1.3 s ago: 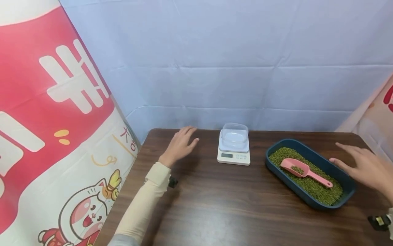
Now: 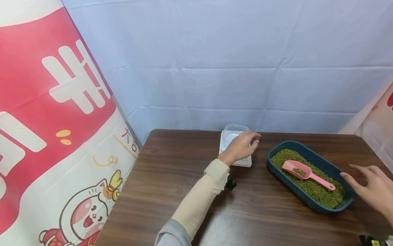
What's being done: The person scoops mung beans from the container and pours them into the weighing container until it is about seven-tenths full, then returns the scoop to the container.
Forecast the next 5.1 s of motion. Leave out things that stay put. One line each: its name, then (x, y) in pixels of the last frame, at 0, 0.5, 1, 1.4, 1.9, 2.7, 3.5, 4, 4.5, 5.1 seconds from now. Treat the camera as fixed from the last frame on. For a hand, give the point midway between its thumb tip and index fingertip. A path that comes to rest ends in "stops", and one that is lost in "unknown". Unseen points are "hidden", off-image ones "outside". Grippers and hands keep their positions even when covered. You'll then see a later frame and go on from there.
dark blue tray of mung beans: (311, 176) (311, 176) (311, 176) (311, 176) (310, 178) (307, 183) (298, 187) (292, 189) (283, 191) (273, 191)
left hand: (264, 139) (276, 143) (281, 148) (280, 150) (280, 150) (274, 158) (263, 168) (257, 172) (246, 177) (238, 179)
right hand: (351, 170) (352, 173) (356, 179) (358, 181) (357, 181) (350, 179) (333, 177) (323, 176) (312, 175) (301, 173)

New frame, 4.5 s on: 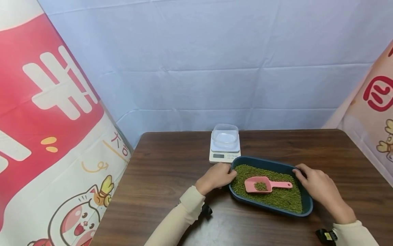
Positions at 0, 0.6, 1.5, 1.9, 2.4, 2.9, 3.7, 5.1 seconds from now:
dark blue tray of mung beans: (271, 187) (262, 186) (249, 185) (245, 185) stops
pink plastic scoop: (267, 184) (267, 184) (267, 184) (267, 184) (267, 184) (267, 184) (241, 182) (274, 177)
left hand: (236, 174) (228, 177) (217, 181) (213, 181) (211, 179) (215, 167) stops
right hand: (298, 170) (288, 168) (273, 166) (268, 165) (265, 165) (257, 173) (251, 183) (280, 176)

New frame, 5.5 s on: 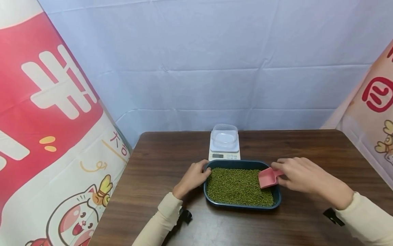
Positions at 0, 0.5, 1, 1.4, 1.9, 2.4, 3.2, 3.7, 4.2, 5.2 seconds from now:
pink plastic scoop: (274, 176) (269, 178) (266, 178) (261, 178) (253, 177) (252, 177) (245, 177) (241, 176) (237, 176) (230, 177)
right hand: (280, 176) (274, 176) (272, 178) (267, 179) (259, 179) (258, 178) (250, 179) (248, 177) (244, 177) (236, 178)

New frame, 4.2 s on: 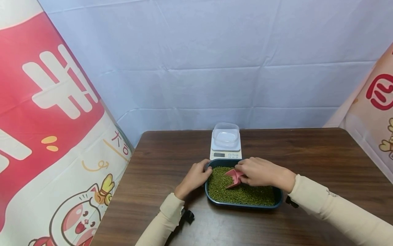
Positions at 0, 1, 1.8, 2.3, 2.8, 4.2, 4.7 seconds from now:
pink plastic scoop: (238, 176) (231, 177) (225, 177) (225, 178) (227, 177) (234, 168) (236, 161)
right hand: (245, 177) (237, 177) (232, 178) (232, 179) (234, 177) (248, 170) (250, 163)

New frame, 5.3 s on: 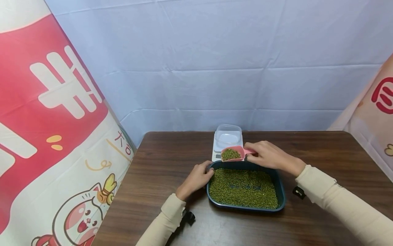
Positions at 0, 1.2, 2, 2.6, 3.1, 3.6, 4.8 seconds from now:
pink plastic scoop: (239, 153) (243, 135) (245, 133) (246, 132) stops
right hand: (253, 156) (254, 139) (256, 136) stops

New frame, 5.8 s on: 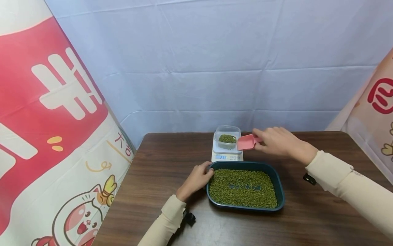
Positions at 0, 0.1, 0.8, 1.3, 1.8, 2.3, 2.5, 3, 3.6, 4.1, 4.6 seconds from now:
pink plastic scoop: (252, 141) (253, 143) (259, 158) (265, 167) (269, 177) (271, 183) (271, 186) (271, 188) (266, 189) (260, 187) (254, 186)
right hand: (261, 143) (263, 146) (269, 158) (273, 166) (277, 175) (275, 180) (274, 182) (275, 185) (274, 188) (266, 186) (261, 186)

